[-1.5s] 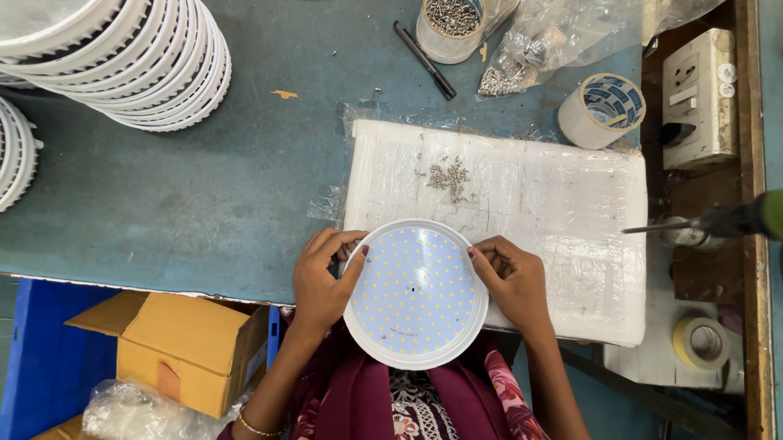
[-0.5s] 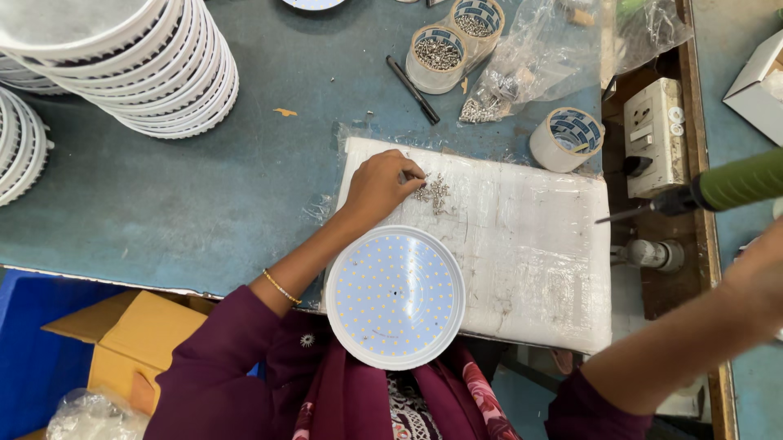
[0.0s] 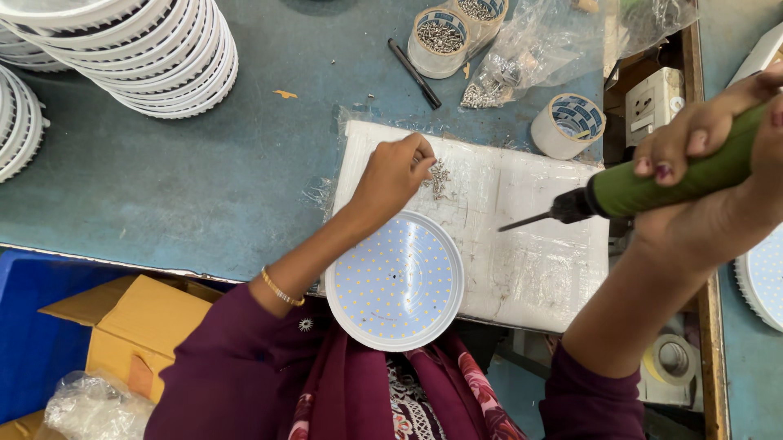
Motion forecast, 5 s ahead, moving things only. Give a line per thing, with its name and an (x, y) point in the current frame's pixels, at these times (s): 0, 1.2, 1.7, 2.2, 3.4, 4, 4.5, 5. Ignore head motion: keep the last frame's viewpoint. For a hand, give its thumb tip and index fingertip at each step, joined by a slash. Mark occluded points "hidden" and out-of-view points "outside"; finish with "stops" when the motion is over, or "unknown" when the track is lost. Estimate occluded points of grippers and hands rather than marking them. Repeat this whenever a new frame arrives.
green electric screwdriver: (685, 169) (636, 165) (630, 175) (631, 175) (625, 169) (596, 160) (585, 157) (589, 159)
small silver screw: hidden (442, 233) (440, 237) (437, 236) (432, 244) (423, 234) stops
left hand: (431, 163)/(426, 164) (443, 236)/(441, 210) (443, 241)/(450, 203) (445, 244)/(457, 202) (439, 253)/(451, 196) (409, 315)/(405, 231) (410, 316)/(404, 233) (412, 307)/(407, 233)
right hand: (778, 133)/(731, 102) (729, 163)/(669, 113) (684, 158)/(642, 137) (696, 153)/(665, 128) (677, 162)/(642, 133) (510, 171)/(525, 162) (498, 175)/(512, 162) (520, 170)/(529, 162)

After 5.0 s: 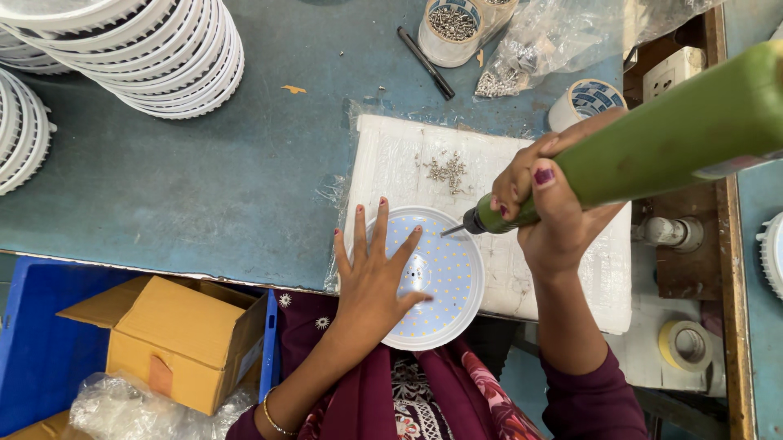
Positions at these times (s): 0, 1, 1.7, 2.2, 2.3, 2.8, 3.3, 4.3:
green electric screwdriver: (624, 153) (644, 180) (623, 156) (607, 184) (608, 177) (638, 166) (652, 187) (733, 189)
small silver screw: (442, 235) (435, 249) (442, 234) (440, 235) (439, 236) hidden hidden (442, 262)
left hand: (429, 303)/(422, 228) (443, 256)/(443, 253) (373, 230)/(381, 209) (368, 228)/(383, 209) (368, 228)/(383, 209) (394, 235)/(396, 214) (438, 288)/(417, 226) (450, 266)/(455, 260)
right hand: (548, 165)/(556, 156) (611, 180)/(612, 163) (554, 161)/(560, 150) (517, 189)/(536, 178) (516, 184)/(536, 173) (576, 165)/(573, 160) (646, 171)/(640, 161) (672, 202)/(647, 182)

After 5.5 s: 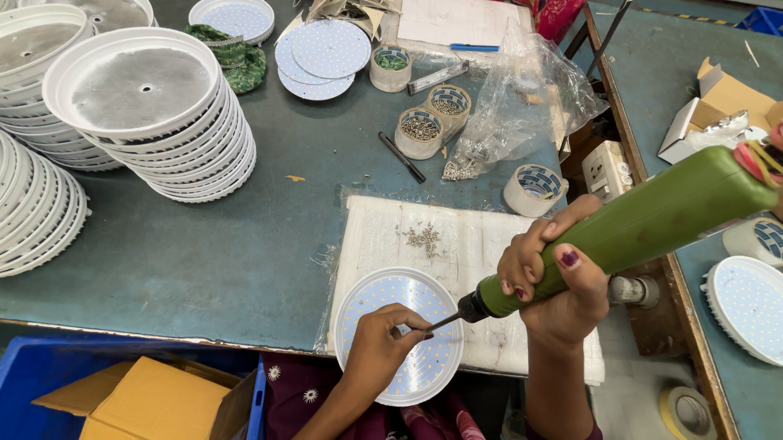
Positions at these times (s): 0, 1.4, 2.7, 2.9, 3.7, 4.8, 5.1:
green electric screwdriver: (618, 235) (606, 241) (553, 216) (537, 211) (526, 220) (617, 236) (599, 225)
small silver screw: (426, 330) (425, 326) (428, 295) stops
left hand: (426, 336)/(427, 330) (430, 336)/(426, 319) (418, 362)/(414, 310) (418, 362)/(415, 310) (419, 362)/(416, 308) (347, 315)/(345, 294) (351, 309)/(350, 292)
right hand: (569, 252)/(557, 239) (558, 253)/(551, 239) (497, 220)/(508, 216) (484, 217)/(496, 214) (455, 230)/(472, 222) (714, 236)/(610, 182) (690, 254)/(579, 189)

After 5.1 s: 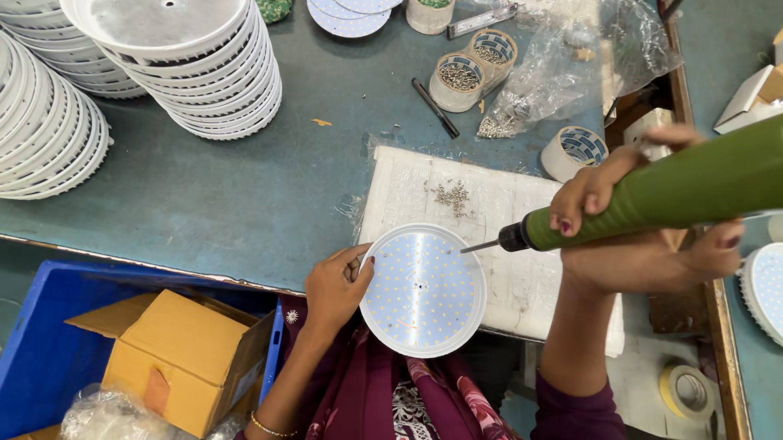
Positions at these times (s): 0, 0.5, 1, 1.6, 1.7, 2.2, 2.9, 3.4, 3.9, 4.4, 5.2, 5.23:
round white LED light panel: (421, 290) (422, 291) (423, 292) (422, 292) (422, 291) (423, 291) (422, 288) (421, 284) (421, 270) stops
green electric screwdriver: (661, 193) (604, 178) (602, 186) (589, 190) (587, 184) (583, 177) (581, 181) (620, 182) (637, 256) (666, 251) (668, 278) (669, 280)
small silver screw: (449, 253) (449, 254) (450, 255) (449, 253) (448, 252) (439, 232) stops
left hand: (370, 262)/(370, 245) (370, 267)/(370, 248) (370, 269)/(371, 249) (372, 268)/(373, 250) (372, 266)/(373, 249) (373, 265)/(374, 248) (372, 261)/(373, 243) (371, 255)/(371, 241) (374, 242)/(372, 230) (440, 200)/(441, 196) (459, 200)/(454, 192) (460, 204)/(456, 196)
right hand: (765, 232)/(644, 151) (664, 215)/(554, 175) (673, 232)/(551, 188) (626, 237)/(535, 191) (624, 232)/(536, 187) (615, 228)/(532, 175) (624, 217)/(532, 182) (673, 219)/(576, 169) (756, 315)/(608, 243) (781, 327)/(645, 242) outside/(689, 249) outside/(697, 248)

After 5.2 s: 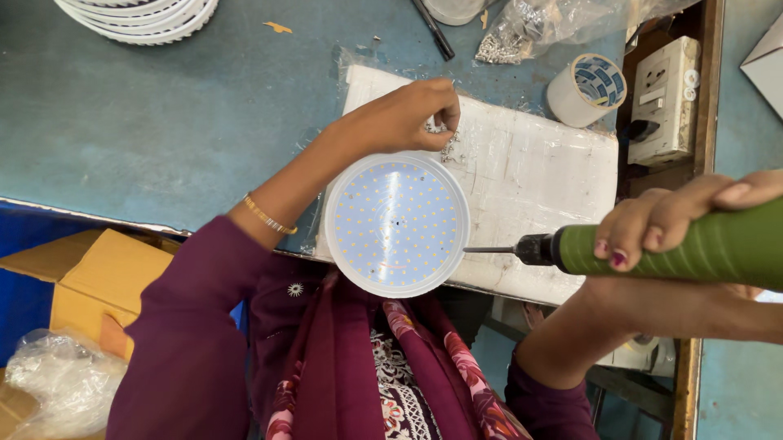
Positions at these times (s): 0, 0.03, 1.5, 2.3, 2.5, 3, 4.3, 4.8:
green electric screwdriver: (673, 247) (674, 250) (649, 281) (645, 210) (608, 162) (581, 129) (565, 138) (582, 120)
small silver screw: hidden hidden (447, 257) (402, 220) (391, 211) (366, 189) (358, 184) (361, 183)
left hand: (447, 140)/(442, 129) (448, 145)/(444, 135) (458, 270)/(451, 239) (374, 206)/(377, 194) (349, 193)/(349, 180) (361, 197)/(363, 186) (352, 190)/(354, 178) (355, 190)/(356, 179)
right hand: outside/(706, 218) outside/(716, 217) (708, 302)/(695, 296) (769, 289)/(666, 220) (727, 203)/(625, 137) (700, 167)/(606, 80) (682, 178)/(563, 134) (708, 160)/(616, 44)

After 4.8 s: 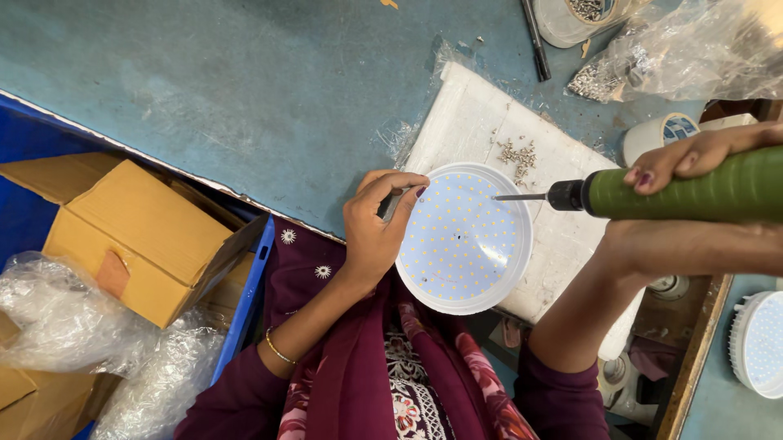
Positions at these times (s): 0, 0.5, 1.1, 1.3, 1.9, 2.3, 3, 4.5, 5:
green electric screwdriver: (685, 189) (679, 183) (747, 186) (773, 231) (735, 353) (758, 378) (676, 378) (651, 352) (650, 363)
small silver screw: (426, 185) (425, 185) (453, 231) (462, 247) (492, 298) (487, 305) hidden (480, 276) (484, 276)
left hand: (417, 190)/(422, 180) (415, 191)/(421, 181) (411, 186)/(417, 176) (434, 217)/(443, 200) (483, 301)/(513, 276) (482, 309)/(513, 279) (463, 272)/(470, 183) (442, 272)/(452, 181) (443, 274)/(453, 182)
right hand: outside/(746, 126) outside/(708, 143) outside/(707, 169) outside/(754, 205) outside/(762, 321) outside/(779, 334) (747, 396)/(718, 394) (774, 435)/(700, 327) outside/(709, 338)

